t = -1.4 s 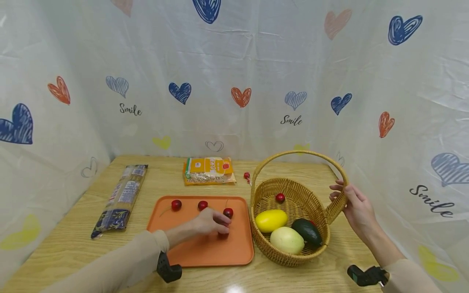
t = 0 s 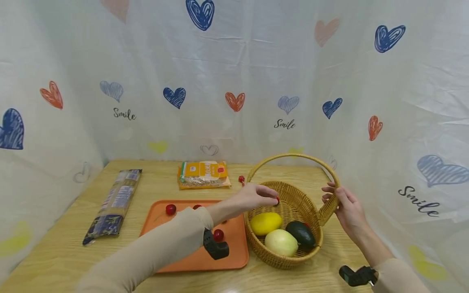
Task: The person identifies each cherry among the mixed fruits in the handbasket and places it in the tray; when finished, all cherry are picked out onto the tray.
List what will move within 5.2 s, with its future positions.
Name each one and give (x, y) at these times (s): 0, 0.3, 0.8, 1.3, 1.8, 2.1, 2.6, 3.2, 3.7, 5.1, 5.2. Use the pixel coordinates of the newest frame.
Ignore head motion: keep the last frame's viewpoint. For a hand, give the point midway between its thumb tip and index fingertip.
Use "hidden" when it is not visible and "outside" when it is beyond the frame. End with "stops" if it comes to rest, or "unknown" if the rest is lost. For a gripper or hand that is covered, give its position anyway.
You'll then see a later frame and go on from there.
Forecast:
dark red cherry: (277, 202) (277, 202) (277, 202) (277, 202) (281, 198) (283, 197) (286, 193) (277, 201) (256, 209) (190, 230) (191, 230)
left hand: (277, 201) (287, 193) (290, 184) (282, 187) (282, 202) (280, 202) (292, 199) (283, 205) (260, 207) (194, 232) (194, 234)

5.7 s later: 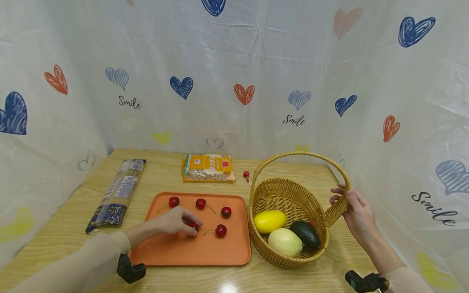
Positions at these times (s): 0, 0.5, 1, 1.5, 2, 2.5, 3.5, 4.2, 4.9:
left hand: (197, 232) (199, 223) (225, 204) (260, 205) (291, 204) (307, 204) (312, 223) (312, 229) (313, 215)

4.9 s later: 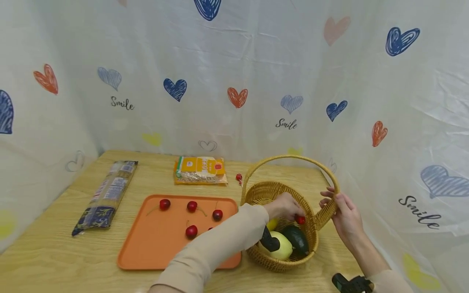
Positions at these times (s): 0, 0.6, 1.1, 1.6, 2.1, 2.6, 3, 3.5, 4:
bright red cherry: (300, 219) (296, 217) (280, 218) (258, 215) (215, 205) (174, 202) (160, 211) (156, 225) (156, 230)
left hand: (304, 218) (301, 214) (284, 214) (261, 210) (215, 200) (173, 197) (158, 206) (154, 221) (155, 226)

